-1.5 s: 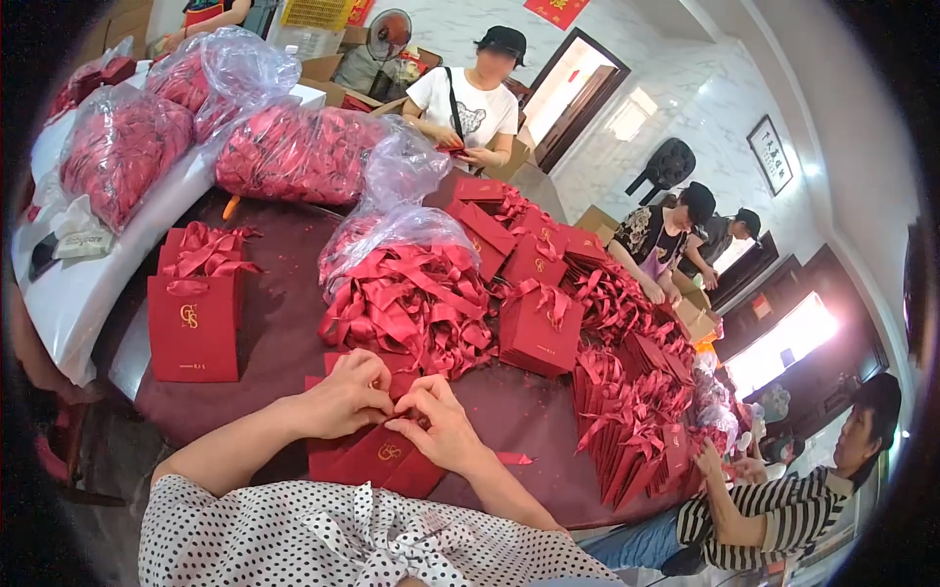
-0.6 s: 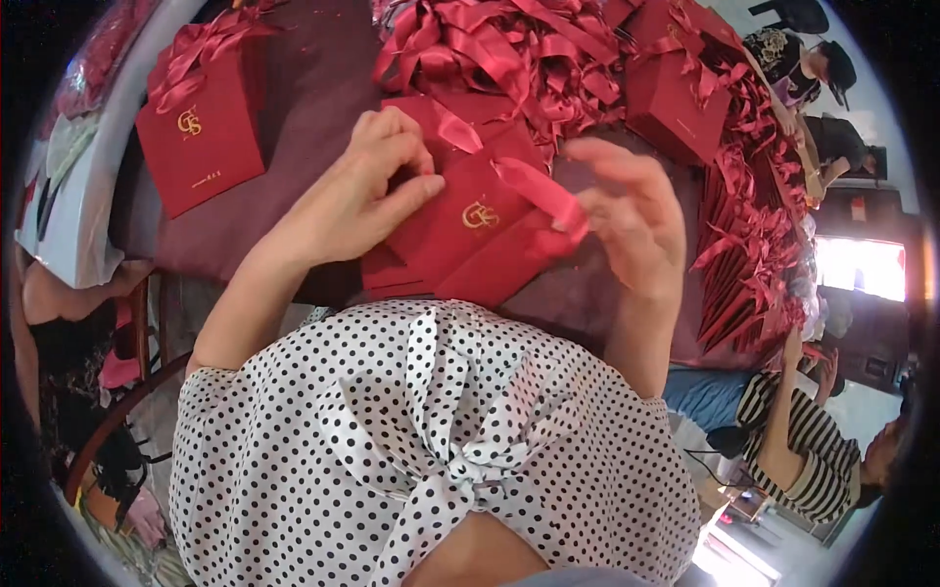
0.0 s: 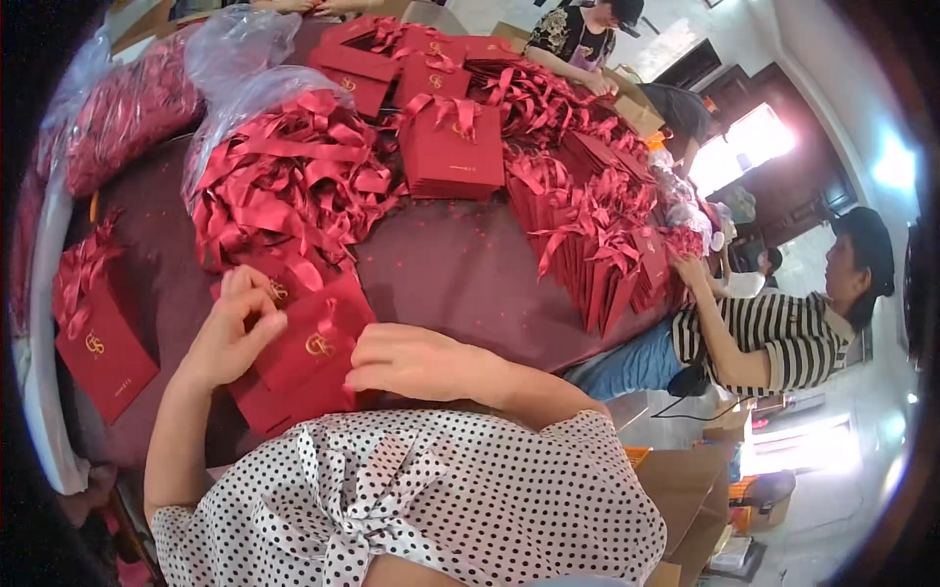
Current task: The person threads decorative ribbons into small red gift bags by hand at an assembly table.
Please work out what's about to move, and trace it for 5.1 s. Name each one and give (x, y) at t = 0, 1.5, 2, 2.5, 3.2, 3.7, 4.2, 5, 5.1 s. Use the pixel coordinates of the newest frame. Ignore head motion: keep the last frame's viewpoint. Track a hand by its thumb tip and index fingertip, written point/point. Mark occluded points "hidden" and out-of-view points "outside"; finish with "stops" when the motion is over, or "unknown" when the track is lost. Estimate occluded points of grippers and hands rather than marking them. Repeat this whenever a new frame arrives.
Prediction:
red gift bag with gold logo: (316, 357) (290, 358) (292, 348) (306, 324) (308, 343) (296, 343) (305, 351) (357, 373) (358, 376)
red satin ribbon: (332, 323) (271, 278) (258, 271) (273, 252) (298, 264) (274, 313) (262, 318) (259, 326) (262, 319)
left hand: (279, 328)/(263, 324) (251, 281)/(253, 292) (241, 270)/(258, 280) (266, 292)/(269, 292) (269, 302)/(261, 297) (265, 320)/(265, 314) (233, 306)/(222, 303) (158, 327)/(181, 331) (143, 353)/(173, 348)
right hand: (372, 389)/(356, 378) (285, 299)/(277, 283) (282, 278)/(277, 270) (288, 284)/(284, 270) (304, 318)/(296, 307) (280, 338)/(288, 313) (306, 367)/(318, 340) (353, 425)/(354, 357) (359, 421)/(357, 358)

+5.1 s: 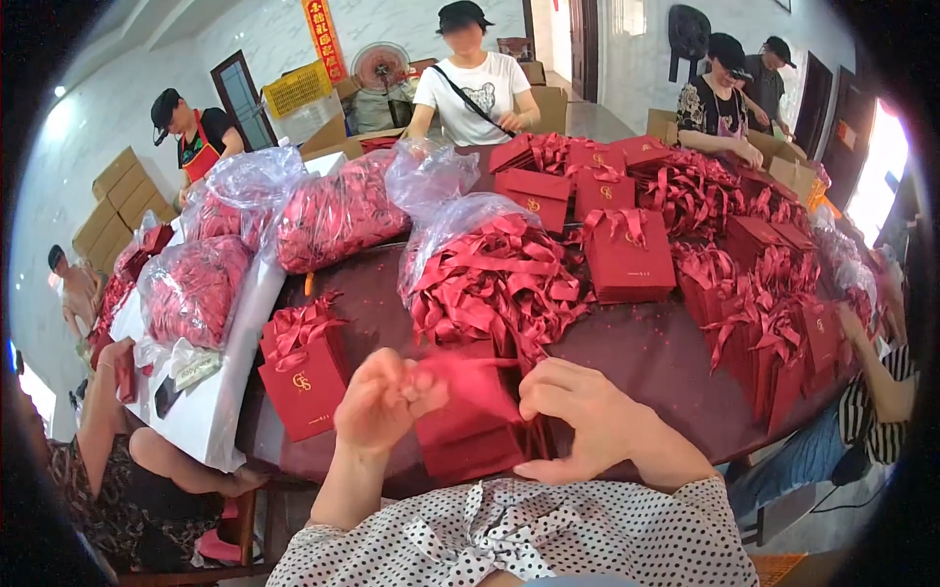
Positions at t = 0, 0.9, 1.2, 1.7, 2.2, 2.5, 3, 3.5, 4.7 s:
red gift bag with gold logo: (532, 429) (478, 416) (476, 422) (469, 419) (478, 412) (471, 416) (470, 422) (475, 415) (488, 444)
red satin ribbon: hidden hidden (540, 252) (591, 356) (581, 355) (497, 363) (497, 370) (483, 354) (502, 395)
left hand: (367, 381)/(391, 384) (481, 367)/(469, 368) (472, 376)/(457, 379) (459, 369)/(453, 371) (462, 366)/(460, 368) (462, 372)/(460, 372) (469, 382)/(464, 378) (464, 372)/(454, 366) (477, 413)/(485, 403)
right hand: (524, 464)/(533, 414) (581, 259)/(581, 254) (558, 257)/(569, 261) (621, 329)/(630, 325) (586, 317)/(589, 310) (492, 366)/(492, 359) (483, 375)/(489, 368) (473, 363)/(480, 357) (490, 409)/(491, 392)

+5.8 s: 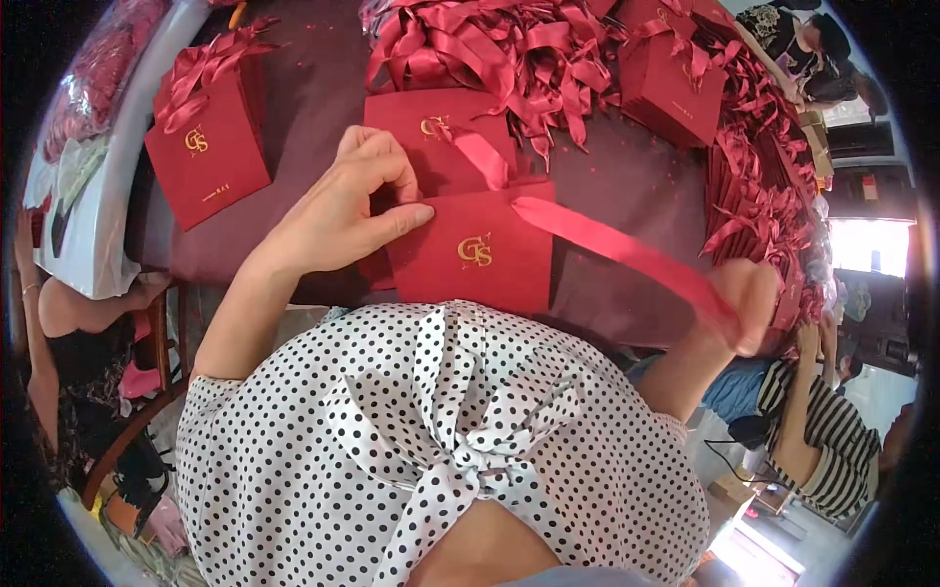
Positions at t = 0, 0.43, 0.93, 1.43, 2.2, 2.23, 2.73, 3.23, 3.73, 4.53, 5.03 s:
red gift bag with gold logo: (473, 249) (464, 205) (468, 211) (452, 264) (454, 274) (454, 275) (412, 260) (408, 220) (456, 242) (224, 161) (260, 112)
red gift bag with gold logo: (433, 147) (433, 147) (433, 147) (433, 147) (433, 147) (433, 147) (433, 147) (433, 147) (433, 147) (404, 151) (447, 207)
red satin ribbon: (477, 154) (466, 100) (471, 102) hidden hidden hidden hidden hidden hidden hidden hidden
red satin ribbon: (617, 247) (547, 184) (554, 176) (474, 163) (476, 180) (476, 181) (511, 187) (544, 194) (492, 173) (190, 126) (233, 71)
left hand: (418, 213)/(399, 198) (408, 150)/(391, 148) (419, 148)/(405, 149) (441, 219)/(427, 220) (444, 214)/(428, 213) (446, 215)/(430, 212) (399, 212)/(408, 209) (414, 159)/(417, 140) (463, 252)/(456, 191) (179, 156)/(127, 168) (258, 111)/(198, 79)
right hand: (750, 350)/(747, 324) (643, 219)/(644, 208) (582, 256)/(571, 249) (473, 230)/(468, 213) (467, 232)/(469, 223) (467, 234)/(468, 224) (423, 258)/(441, 226) (429, 296)/(456, 251) (503, 261)/(512, 226) (427, 240)/(414, 154) (512, 258)/(498, 215)

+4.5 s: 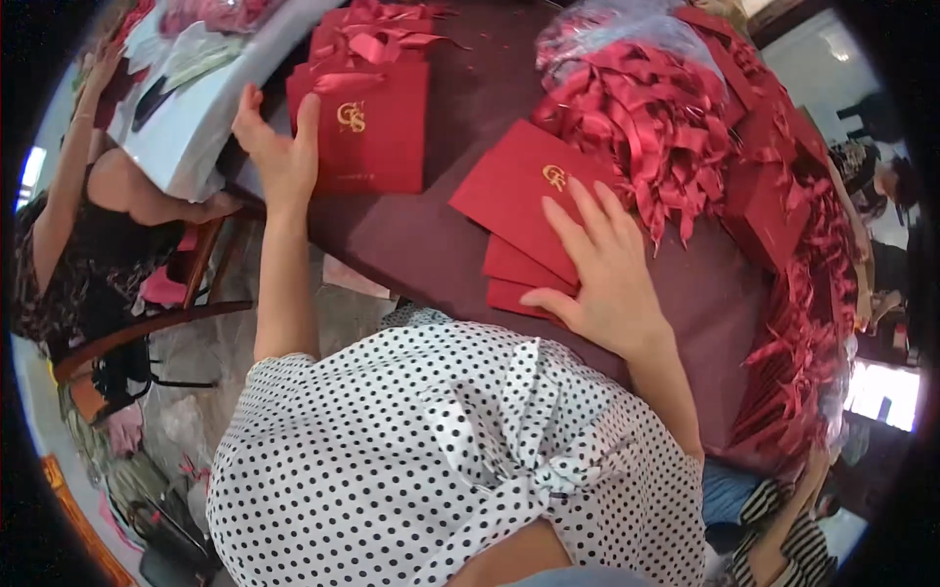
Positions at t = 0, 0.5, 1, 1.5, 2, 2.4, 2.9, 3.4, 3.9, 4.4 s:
red gift bag with gold logo: (360, 129) (414, 100) (433, 113) stops
red gift bag with gold logo: (536, 198) (562, 265) (562, 265) (561, 279) (555, 295) (571, 298) (571, 298) (569, 297) (574, 300) (570, 306)
red satin ribbon: (345, 81) (408, 50) (435, 64) stops
red satin ribbon: hidden hidden (662, 160) (688, 250) (690, 272) (691, 268) (689, 267) (682, 278) (694, 270) (651, 285)
left hand: (319, 104)/(257, 88) (412, 98)/(366, 39) (506, 163)/(514, 135) (584, 223)/(581, 209) (580, 280)/(586, 256) (604, 272)/(606, 254) (611, 257)/(602, 253) (609, 254)/(588, 248) (612, 255)/(605, 246) (594, 275)/(599, 269)
right hand: (540, 289)/(560, 212) (602, 329)/(607, 291) (679, 204)/(686, 195) (676, 292)/(684, 272) (629, 276)/(626, 271) (635, 272)/(637, 266) (635, 274)/(637, 266) (620, 282)/(626, 277) (624, 286)/(635, 281) (619, 292)/(640, 270)

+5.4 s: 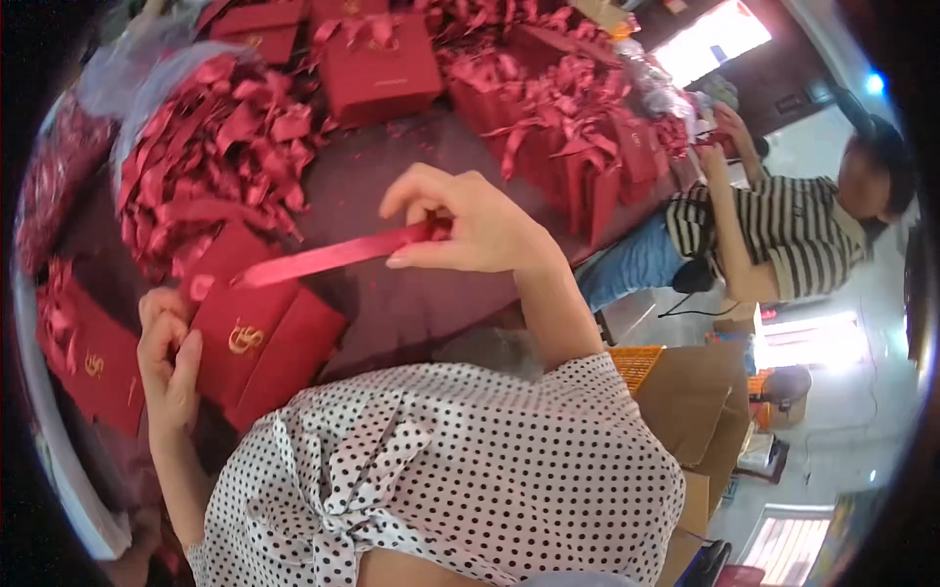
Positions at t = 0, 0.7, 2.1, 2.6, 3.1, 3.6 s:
red gift bag with gold logo: (261, 345) (290, 372) (288, 373) (287, 363) (287, 337) (245, 360)
red satin ribbon: (335, 255) (244, 345) (266, 290) (256, 305) (239, 315) hidden
left hand: (199, 337)/(179, 347) (235, 357)/(230, 334) (246, 367)/(250, 353) (220, 358)/(210, 355) (188, 327)/(200, 334) (144, 419)/(90, 259)
right hand: (396, 275)/(394, 223) (230, 343)/(235, 333) (274, 358)/(263, 338) (296, 356)/(295, 341) (334, 387)/(315, 339) (263, 243)/(225, 245)

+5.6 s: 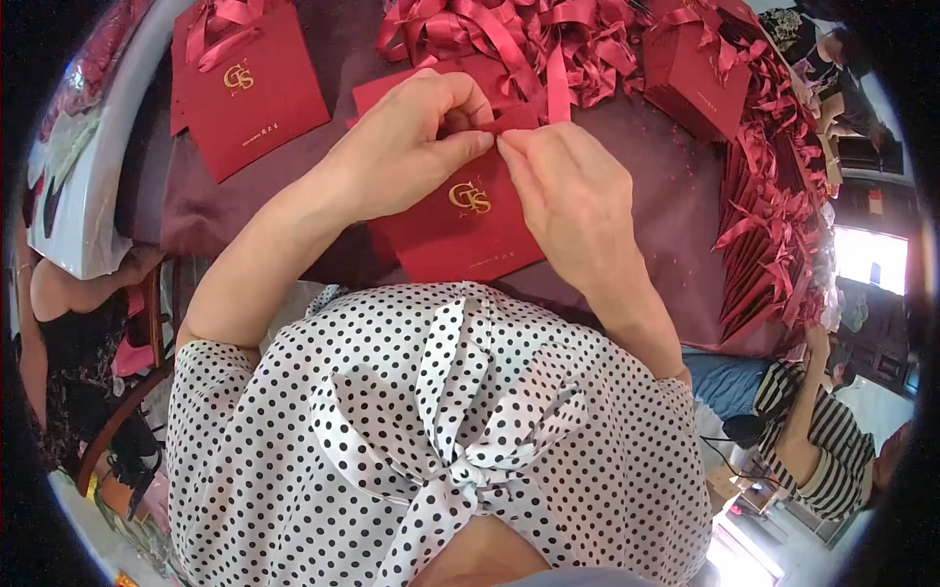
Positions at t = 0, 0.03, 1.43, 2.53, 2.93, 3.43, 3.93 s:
red gift bag with gold logo: (464, 208) (463, 208) (486, 214) (473, 212) (467, 228) (497, 230) (505, 229)
red satin ribbon: (558, 95) (558, 94) (556, 142) (568, 103) (564, 120) (462, 121) (585, 185)
left hand: (482, 138)/(471, 130) (482, 139)/(472, 129) (483, 151)/(491, 136) (480, 140)/(465, 130) (462, 171)/(473, 155) (358, 71)/(364, 52) (440, 196)/(432, 171)
right hand: (514, 155)/(526, 152) (513, 157)/(524, 154) (524, 155)/(534, 146) (503, 158)/(511, 144) (501, 187)/(507, 163) (522, 178)/(536, 153) (594, 213)/(614, 160)

